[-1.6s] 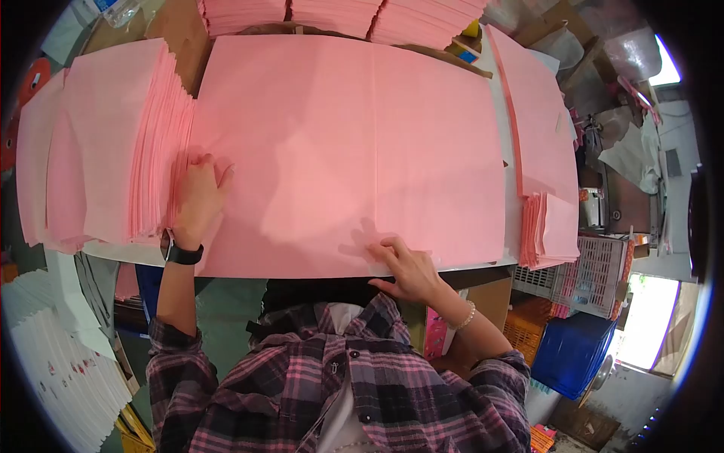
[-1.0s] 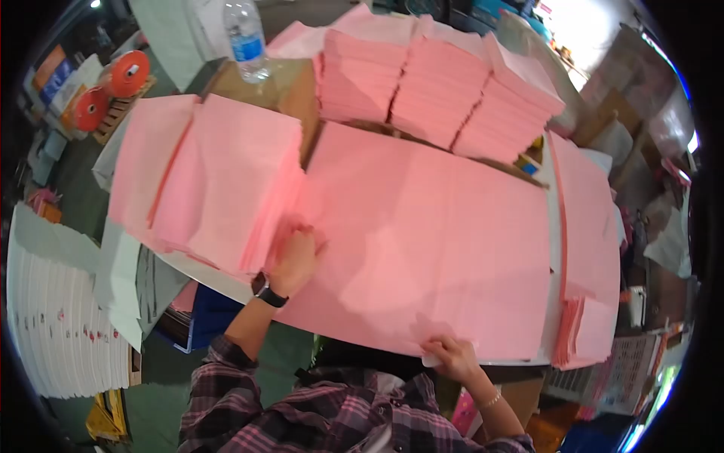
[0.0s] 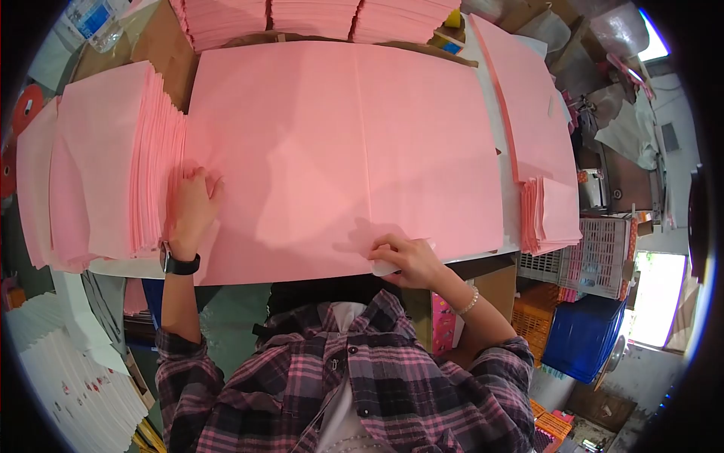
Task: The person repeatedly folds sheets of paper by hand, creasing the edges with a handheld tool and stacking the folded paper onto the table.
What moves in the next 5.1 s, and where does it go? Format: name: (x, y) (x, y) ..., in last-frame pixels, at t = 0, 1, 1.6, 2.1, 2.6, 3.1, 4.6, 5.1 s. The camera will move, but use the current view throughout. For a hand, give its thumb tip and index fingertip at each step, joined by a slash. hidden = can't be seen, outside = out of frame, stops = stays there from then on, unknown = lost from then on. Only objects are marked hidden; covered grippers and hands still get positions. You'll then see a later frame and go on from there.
pink paper sheet: (279, 159) (304, 179) (317, 136) (308, 128) (310, 128) (310, 126) (312, 123) (308, 128)
small white creasing tool: (385, 268) (491, 184) (433, 172) (423, 167) (423, 161) (418, 161) hidden (393, 197)
left hand: (219, 180)/(204, 176) (260, 238)/(273, 222) (237, 169)/(240, 174) (233, 166)/(231, 175) (234, 163)/(223, 165) (230, 151)/(216, 150) (360, 143)/(314, 156) (349, 193)/(331, 148)
right hand: (385, 274)/(375, 257) (458, 201)/(457, 194) (430, 153)/(409, 173) (403, 166)/(404, 173) (400, 164)/(404, 172) (401, 162)/(403, 171) (245, 213)/(246, 204) (388, 210)/(393, 188)

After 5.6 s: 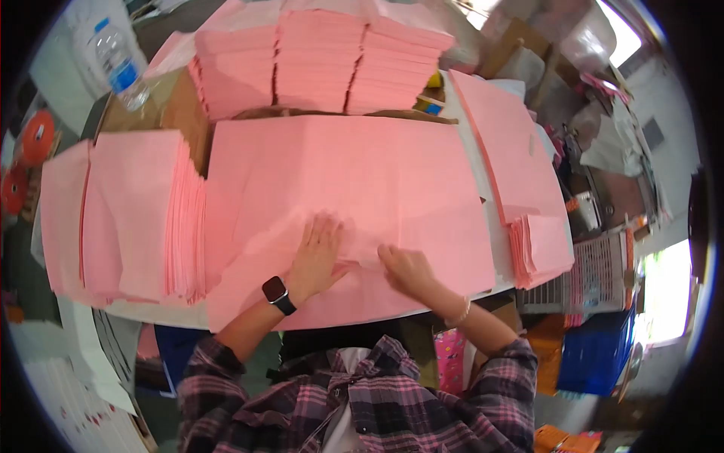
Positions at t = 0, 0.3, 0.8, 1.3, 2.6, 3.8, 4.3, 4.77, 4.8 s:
pink paper sheet: (319, 215) (339, 267) (320, 227) (320, 230) (323, 228) (330, 233) (325, 232) (293, 276) (283, 275)
small white creasing tool: (382, 256) (387, 279) (412, 222) (407, 226) (407, 227) hidden hidden (343, 287) (350, 277)
left hand: (345, 267)/(337, 228) (315, 313)/(324, 290) (293, 254)/(293, 267) (293, 266)/(292, 264) (284, 266)/(267, 228) (288, 287)/(275, 219) (307, 286)/(308, 286) (278, 288)/(272, 282) (265, 289)/(260, 282)
right hand: (386, 271)/(387, 263) (374, 304)/(366, 294) (391, 231)/(391, 234) (385, 232)/(392, 236) (387, 234)/(392, 236) (387, 262)/(389, 260) (384, 262)/(374, 246) (330, 303)/(324, 290) (336, 296)/(330, 283)

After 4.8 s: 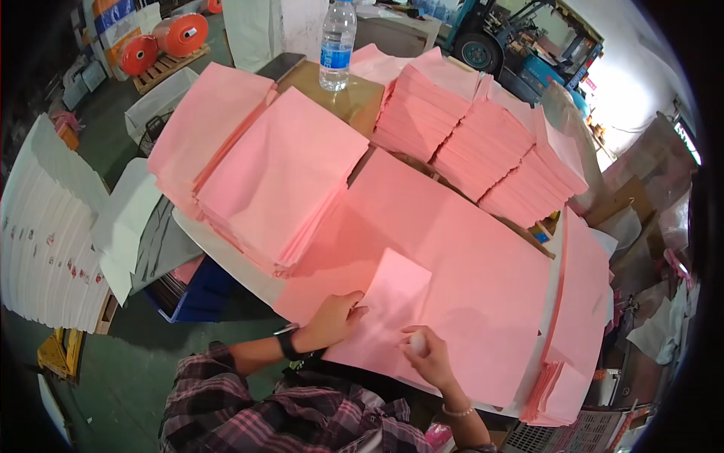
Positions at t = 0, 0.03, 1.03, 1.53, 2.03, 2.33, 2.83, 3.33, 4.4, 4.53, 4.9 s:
pink paper sheet: (382, 311) (378, 306) (284, 172) (292, 172) (283, 164) stops
small white creasing tool: (417, 342) (427, 338) (440, 340) (412, 329) (413, 341) (420, 348) (509, 422) (500, 418) (478, 390) stops
left hand: (363, 313)/(359, 305) (359, 308)/(357, 299) (251, 134)/(254, 119) (317, 188)/(322, 146) (320, 207)/(351, 174) (320, 199)/(344, 170) (441, 394)/(468, 374) (439, 394)/(469, 369) (365, 361)/(378, 328) (366, 360)/(378, 327) (346, 347)/(363, 320)
right hand: (399, 349)/(401, 336) (406, 345)/(408, 334) (426, 339)/(425, 338) (401, 330)/(400, 328) (400, 344)/(397, 343) (410, 354)/(407, 349) (500, 417)/(503, 409) (496, 416)/(492, 410) (481, 394)/(494, 387) (480, 394)/(495, 387) (474, 390)/(492, 387)

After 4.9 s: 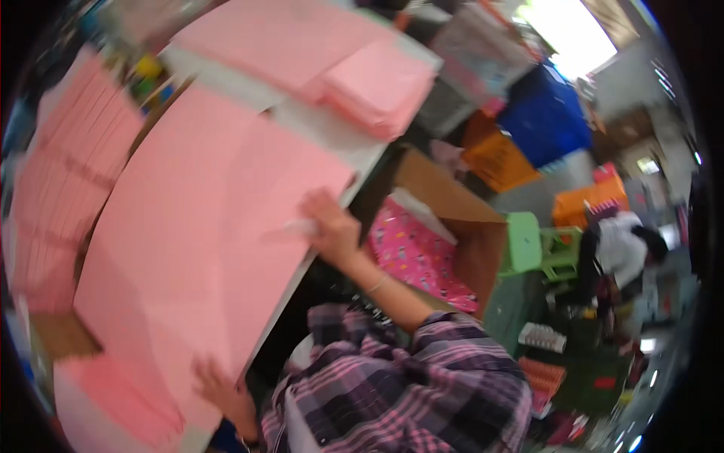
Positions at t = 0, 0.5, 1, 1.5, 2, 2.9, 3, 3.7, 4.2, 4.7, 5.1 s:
pink paper sheet: (198, 251) (198, 251) (198, 251) (198, 251) (203, 212) (190, 242) (189, 243) (192, 246) (194, 246) (192, 237) (188, 257)
small white creasing tool: (301, 228) (298, 227) (295, 229) (303, 201) (301, 193) (323, 182) (326, 181) (339, 173) (369, 178) (354, 172) (246, 254)
left hand: (238, 375)/(207, 360) (261, 324)/(231, 300) (309, 268)/(303, 239) (311, 240)/(293, 213) (314, 231)/(294, 204) (305, 236)/(289, 224) (303, 235)/(290, 220) (309, 229)/(288, 207) (336, 235)/(315, 198) (333, 232)/(303, 196) (195, 329)/(164, 312)
right hand: (306, 228)/(305, 205) (311, 230)/(310, 205) (307, 230)/(306, 204) (318, 204)/(331, 175) (315, 203)/(322, 178) (320, 185)/(319, 175) (336, 192)/(344, 163) (323, 186)/(331, 162) (353, 169)/(362, 165) (337, 177)/(343, 178) (252, 249)/(243, 237)

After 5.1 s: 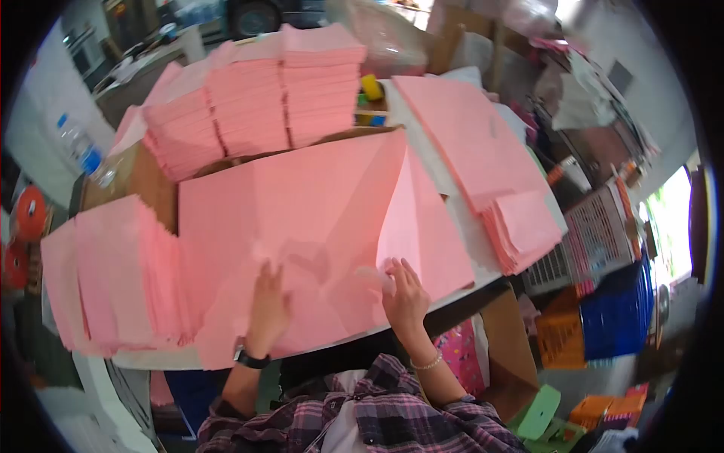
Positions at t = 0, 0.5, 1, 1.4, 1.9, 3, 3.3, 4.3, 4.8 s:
pink paper sheet: (317, 247) (296, 240) (256, 256) stops
small white creasing tool: (387, 281) hidden hidden hidden hidden hidden hidden hidden (350, 333)
left hand: (290, 297)/(279, 266) (228, 317)/(214, 290) (215, 312)/(205, 287) (211, 313)/(202, 291) (206, 316)/(198, 292) (221, 292)/(206, 296) (221, 294)/(204, 296) (217, 291)/(203, 291) (214, 293)/(205, 295)
right hand: (392, 281)/(395, 269) (299, 329)/(292, 320) (234, 358)/(228, 349) (225, 359)/(216, 347) (223, 359)/(213, 348) (275, 231)/(276, 228) (280, 212)/(279, 211) (383, 357)/(375, 357) (356, 336)/(344, 324)

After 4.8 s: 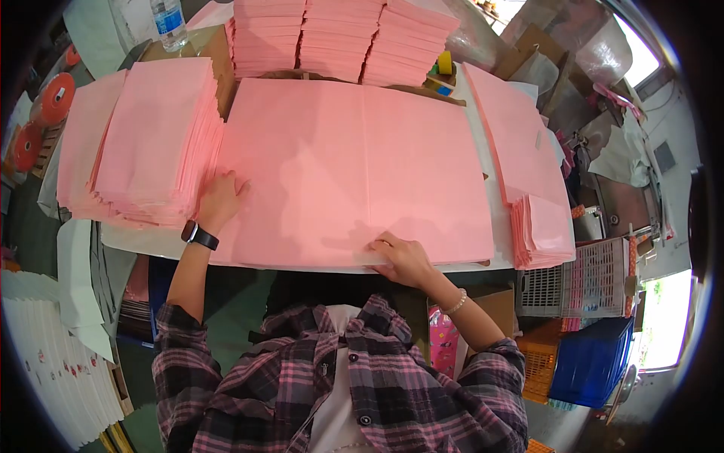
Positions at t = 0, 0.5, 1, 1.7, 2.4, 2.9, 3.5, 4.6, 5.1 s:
pink paper sheet: (294, 170) (294, 174) (303, 190) (323, 160) (319, 160) (320, 158) (322, 157) (321, 153) (321, 161)
small white creasing tool: (373, 260) (370, 270) (403, 266) (419, 150) (412, 180) (413, 176) (412, 177) hidden (390, 205)
left hand: (246, 182)/(234, 183) (248, 182)/(234, 179) (275, 204)/(279, 185) (248, 175)/(253, 170) (256, 170)/(250, 169) (252, 170)/(247, 165) (332, 163)/(332, 153) (351, 155)/(325, 165) (349, 191)/(335, 155)
right hand: (377, 267)/(371, 249) (382, 270)/(373, 254) (399, 259)/(392, 252) (408, 147)/(402, 158) (396, 183)/(399, 184) (395, 178)/(398, 182) (395, 178)/(398, 183) (244, 216)/(245, 218) (394, 206)/(397, 195)

